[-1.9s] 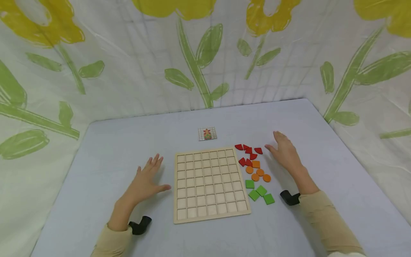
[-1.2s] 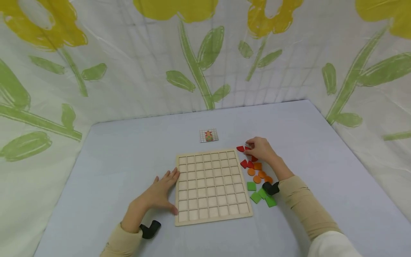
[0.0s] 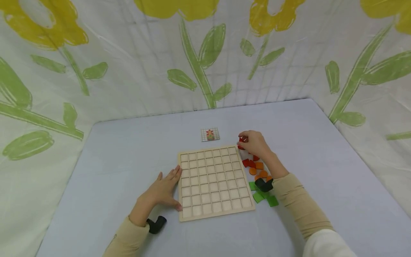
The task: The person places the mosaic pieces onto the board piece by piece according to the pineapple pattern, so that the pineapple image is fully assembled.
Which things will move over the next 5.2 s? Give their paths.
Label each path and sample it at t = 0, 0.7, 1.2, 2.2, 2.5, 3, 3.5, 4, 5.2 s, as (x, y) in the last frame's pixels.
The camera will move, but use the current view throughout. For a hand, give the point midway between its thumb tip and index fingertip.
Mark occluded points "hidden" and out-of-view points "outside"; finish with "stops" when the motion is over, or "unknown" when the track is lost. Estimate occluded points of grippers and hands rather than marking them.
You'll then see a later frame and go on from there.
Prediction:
wooden grid board: (215, 181) (218, 175) stops
red triangle tile: (242, 139) (218, 148) (214, 149) (213, 156) stops
right hand: (236, 140) (212, 149) (207, 153) (208, 154) (208, 154) (210, 154) (213, 151) (255, 144) (259, 149)

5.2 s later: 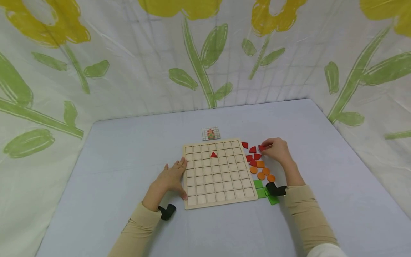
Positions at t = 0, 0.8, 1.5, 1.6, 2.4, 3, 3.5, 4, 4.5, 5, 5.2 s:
red quarter-circle tile: (262, 148) (239, 149) (217, 158) (215, 159) (206, 161) stops
right hand: (260, 149) (236, 150) (214, 160) (211, 160) (202, 161) (203, 161) (214, 155) (244, 152) (262, 159) (257, 164) (257, 165)

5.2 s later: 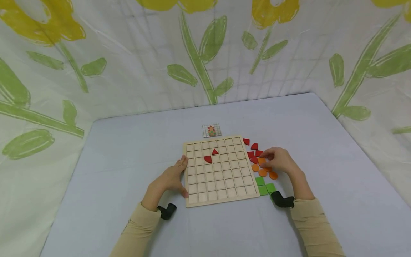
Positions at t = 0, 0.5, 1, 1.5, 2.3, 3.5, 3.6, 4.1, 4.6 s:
orange square tile: (262, 161) (259, 158) (247, 156) (229, 157) (217, 157) stops
right hand: (259, 162) (256, 159) (245, 158) (227, 158) (214, 158) (221, 153) (228, 150) (255, 151) (259, 153)

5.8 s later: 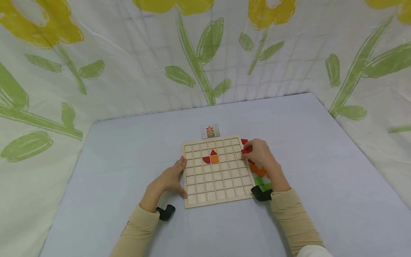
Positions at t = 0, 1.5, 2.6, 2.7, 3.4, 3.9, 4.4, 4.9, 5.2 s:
red quarter-circle tile: (245, 151) (222, 157) stops
red quarter-circle tile: (253, 147) (253, 147) hidden hidden (252, 147) (253, 146) (235, 152) (219, 162) (211, 167)
right hand: (240, 154) (218, 160) (239, 145) (245, 143) (250, 147) (250, 147) (232, 153) (215, 163) (207, 168)

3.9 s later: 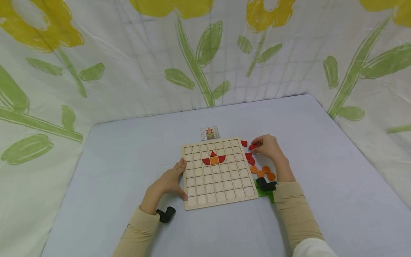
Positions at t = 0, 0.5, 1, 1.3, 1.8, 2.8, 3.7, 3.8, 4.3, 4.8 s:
red quarter-circle tile: (252, 147) (235, 154) (219, 163) (210, 168) stops
right hand: (249, 148) (231, 155) (215, 164) (207, 170) (203, 172) (216, 168) (266, 168) (266, 169) (261, 170) (262, 170)

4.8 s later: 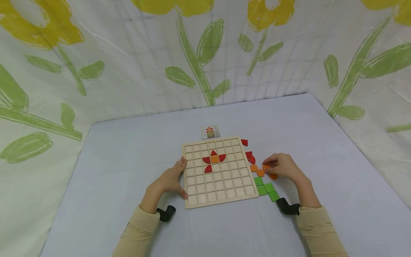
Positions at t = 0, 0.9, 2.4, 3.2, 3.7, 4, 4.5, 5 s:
orange round tile: (266, 168) (245, 165) (217, 168) stops
red quarter-circle tile: (252, 160) (252, 160) (252, 160) (252, 160) (252, 160) (253, 160) (254, 157) (238, 161)
right hand: (262, 169) (240, 166) (213, 168) (248, 150) (250, 154) (249, 159) (250, 159) (232, 162)

